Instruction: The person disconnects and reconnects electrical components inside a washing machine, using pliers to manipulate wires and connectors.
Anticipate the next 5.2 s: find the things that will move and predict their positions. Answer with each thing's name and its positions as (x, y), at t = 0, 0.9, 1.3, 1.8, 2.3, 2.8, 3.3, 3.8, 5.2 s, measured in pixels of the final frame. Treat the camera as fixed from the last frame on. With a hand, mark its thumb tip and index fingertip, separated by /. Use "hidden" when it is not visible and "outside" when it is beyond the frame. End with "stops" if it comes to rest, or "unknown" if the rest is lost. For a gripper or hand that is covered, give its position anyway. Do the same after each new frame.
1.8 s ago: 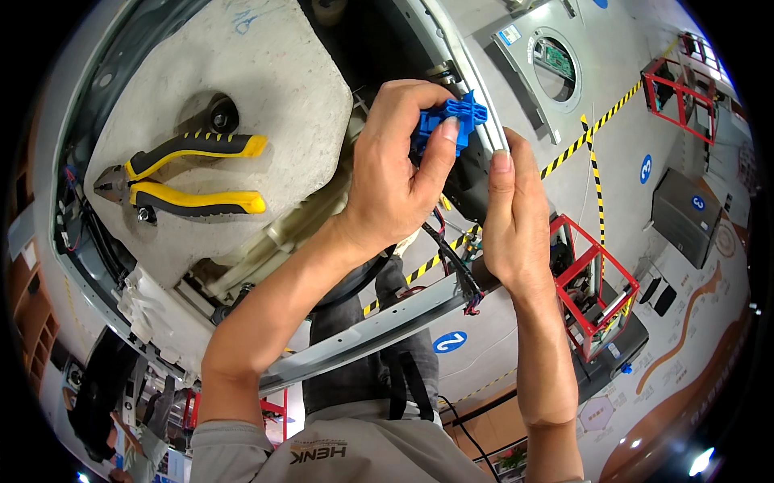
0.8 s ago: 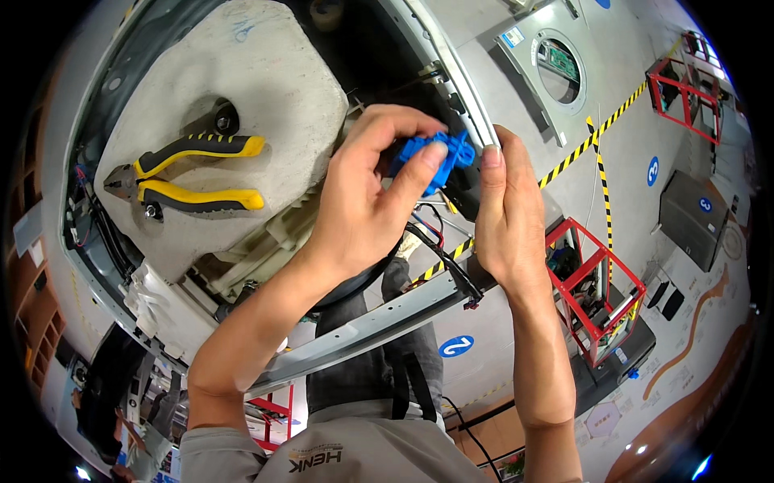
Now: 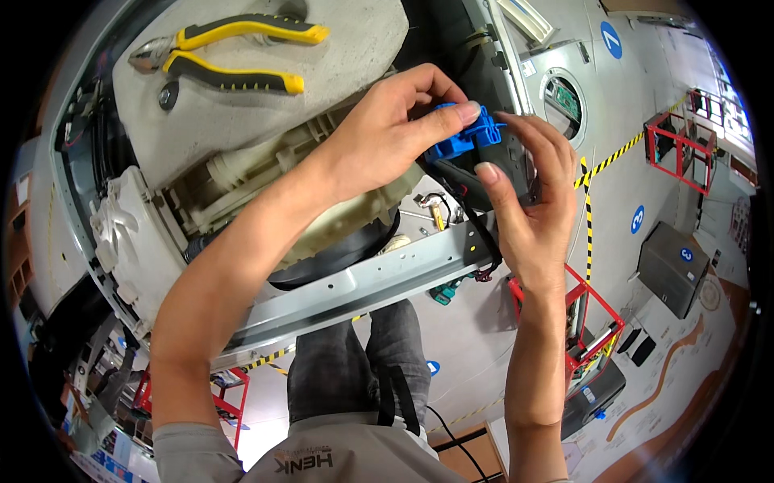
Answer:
blue plastic pressure switch: (462, 133) (445, 161) (457, 114) (448, 83) (459, 89) (457, 69) (457, 80) (467, 68) (470, 69)
black wire harness with coloured wires: (479, 227) (458, 212) (451, 207) (450, 196) (450, 200) (464, 209) (454, 199) (470, 193) (451, 198)
left hand: (471, 117)/(469, 116) (433, 189)/(432, 124) (449, 104)/(451, 90) (430, 59)/(444, 78) (455, 74)/(444, 90) (452, 79)/(433, 66) (448, 84)/(438, 62) (457, 76)/(446, 58) (458, 73)/(449, 50)
right hand: (477, 168)/(503, 122) (450, 203)/(480, 179) (477, 188)/(498, 184) (474, 189)/(494, 188) (470, 192)/(487, 189) (462, 222)/(479, 209) (443, 206)/(464, 187) (447, 202)/(468, 166) (428, 200)/(452, 170)

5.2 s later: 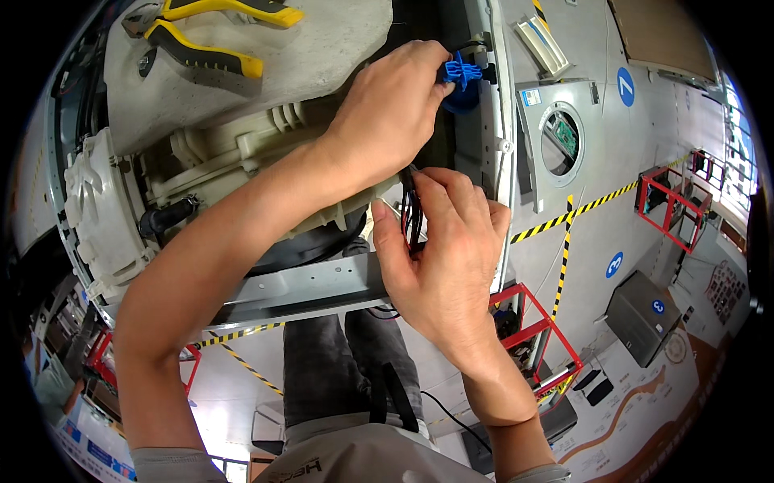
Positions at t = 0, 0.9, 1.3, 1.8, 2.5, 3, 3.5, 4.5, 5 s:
blue plastic pressure switch: (461, 81) (456, 85) (458, 80) (462, 85) (441, 76) (401, 83) (404, 83) (441, 92) (447, 118)
black wire harness with coloured wires: (411, 215) (402, 214) (397, 215) (404, 214) (404, 214) (411, 216) (427, 248) stops
left hand: (448, 83)/(443, 57) (444, 80)/(436, 66) (447, 83)/(449, 64) (453, 81)/(447, 67) (425, 68)/(412, 61) (366, 59)/(365, 69) (371, 63)/(364, 68) (434, 108)/(417, 71) (402, 144)/(437, 84)
right hand: (383, 213)/(416, 185) (380, 213)/(412, 186) (378, 216)/(410, 185) (381, 211)/(412, 191) (384, 214)/(413, 185) (386, 217)/(419, 176) (438, 131)/(447, 116) (454, 144)/(462, 130) (433, 166)/(476, 94)

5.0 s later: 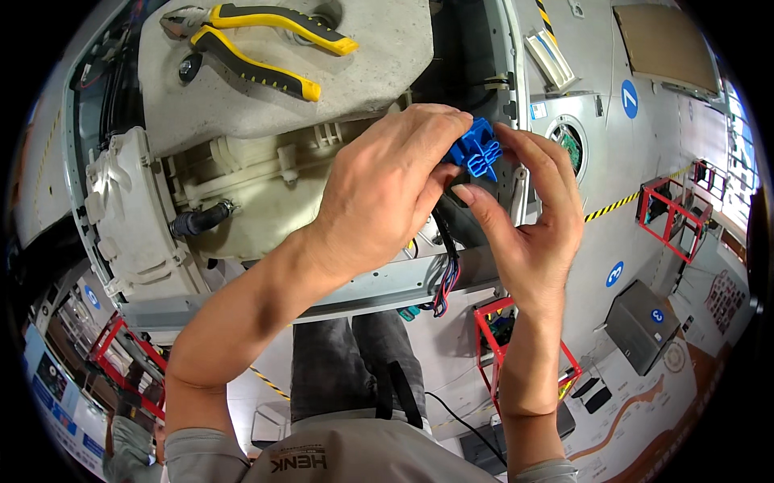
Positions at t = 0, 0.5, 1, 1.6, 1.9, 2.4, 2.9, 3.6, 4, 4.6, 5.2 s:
blue plastic pressure switch: (475, 149) (475, 173) (488, 182) (481, 174) (474, 117) (479, 115) (489, 114) (473, 126) (489, 120) (489, 128) (484, 132)
left hand: (434, 167)/(470, 121) (451, 199)/(492, 129) (463, 206)/(468, 155) (474, 188)/(480, 147) (472, 129)/(462, 109) (475, 126)/(470, 99) (479, 121)/(482, 102) (478, 118)/(466, 113) (496, 112)/(475, 102) (504, 148)/(491, 121) (482, 152)/(483, 108)
right hand: (461, 188)/(501, 131) (476, 204)/(497, 158) (503, 208)/(525, 181) (507, 188)/(522, 168) (492, 207)/(530, 175) (486, 210)/(524, 176) (484, 208)/(522, 165) (505, 199)/(526, 170) (508, 202)/(531, 173) (505, 202)/(533, 175) (501, 204)/(529, 175)

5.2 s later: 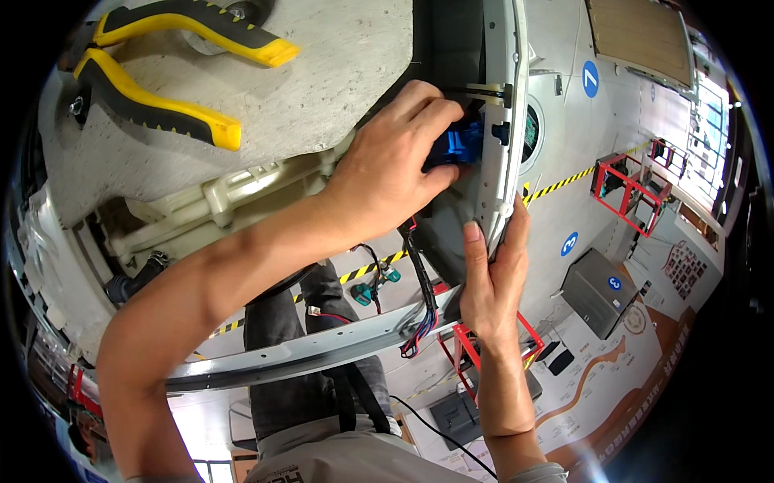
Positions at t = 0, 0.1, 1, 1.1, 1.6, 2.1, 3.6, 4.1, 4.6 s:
blue plastic pressure switch: (455, 142) (454, 145) (430, 128) (426, 139) (358, 217) (447, 206) (459, 217) stops
left hand: (450, 166)/(455, 115) (447, 169)/(452, 120) (432, 160)/(417, 109) (425, 172)/(410, 119) (339, 251)/(353, 190) (424, 224)/(439, 177) (433, 236)/(451, 207) (418, 230)/(454, 204) (422, 232)/(455, 202)
right hand: (470, 226)/(501, 187) (469, 226)/(501, 188) (467, 231)/(499, 186) (466, 235)/(496, 187) (517, 230)/(492, 205) (487, 247)/(502, 221) (476, 272)/(514, 253) (444, 232)/(490, 220) (451, 231)/(490, 238)

